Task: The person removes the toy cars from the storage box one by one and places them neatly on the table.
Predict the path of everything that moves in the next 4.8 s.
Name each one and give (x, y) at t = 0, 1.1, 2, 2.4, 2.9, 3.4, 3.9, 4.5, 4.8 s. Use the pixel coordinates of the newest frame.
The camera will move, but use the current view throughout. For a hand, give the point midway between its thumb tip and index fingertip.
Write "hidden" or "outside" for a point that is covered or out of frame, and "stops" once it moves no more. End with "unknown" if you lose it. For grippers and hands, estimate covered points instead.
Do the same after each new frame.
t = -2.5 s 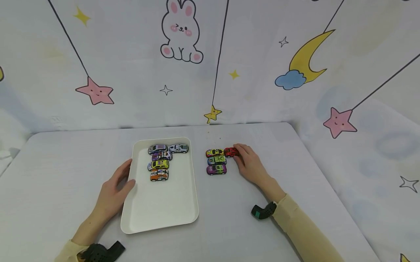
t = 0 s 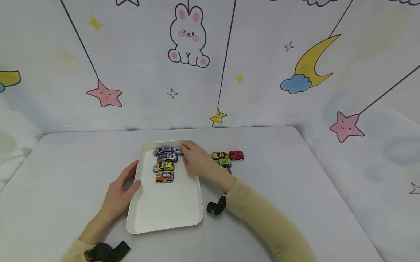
white and gray toy car: (181, 151) (182, 152) (185, 149) (199, 153) (220, 155) (238, 155) (238, 159) stops
right hand: (182, 152) (186, 154) (188, 150) (204, 154) (227, 156) (244, 156) (246, 159) stops

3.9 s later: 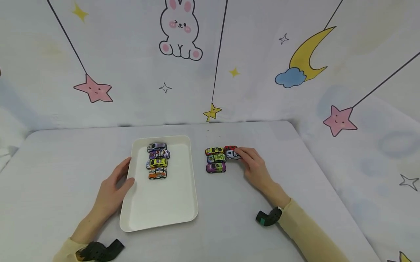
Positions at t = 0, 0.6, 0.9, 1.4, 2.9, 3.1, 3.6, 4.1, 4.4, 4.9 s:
right hand: (241, 154) (239, 156) (239, 157) (240, 158) (238, 157) (238, 157) (231, 160) (190, 172) (168, 174) (158, 175)

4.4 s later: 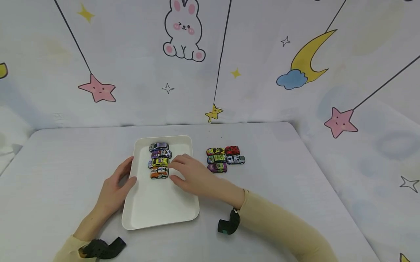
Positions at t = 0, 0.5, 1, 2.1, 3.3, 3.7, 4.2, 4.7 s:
orange and white toy car: (159, 173) (159, 173) (158, 175) (162, 176) (173, 171) (179, 171) (194, 169) (214, 167)
right hand: (170, 173) (160, 174) (162, 174) (164, 176) (177, 171) (183, 171) (199, 170) (219, 167)

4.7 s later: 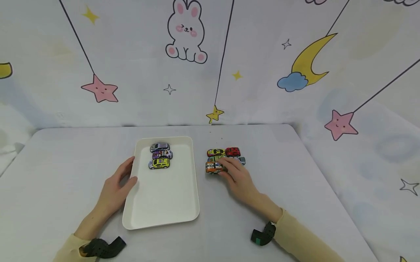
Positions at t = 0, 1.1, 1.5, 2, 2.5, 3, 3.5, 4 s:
orange and white toy car: (215, 167) (239, 169) stops
right hand: (220, 168) (244, 170) (243, 171) (242, 171) (243, 170) (244, 168) (224, 164) (186, 165)

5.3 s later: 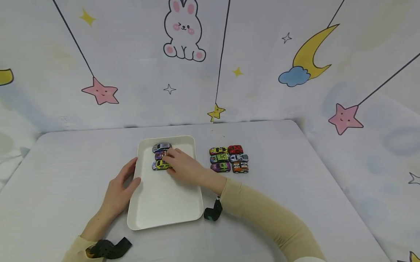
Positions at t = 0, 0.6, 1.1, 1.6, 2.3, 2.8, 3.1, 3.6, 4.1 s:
yellow and white toy car: (161, 165) (163, 167) (163, 167) (164, 167) (162, 163) (169, 162) (177, 158) (191, 155) (210, 150)
right hand: (165, 166) (166, 166) (166, 166) (169, 166) (167, 163) (173, 162) (182, 159) (198, 155) (216, 151)

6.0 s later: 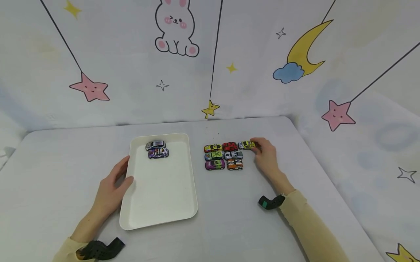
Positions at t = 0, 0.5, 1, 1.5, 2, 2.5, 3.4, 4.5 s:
right hand: (254, 144) (254, 145) (253, 145) (255, 144) (246, 140) (222, 137) (164, 149) (162, 155)

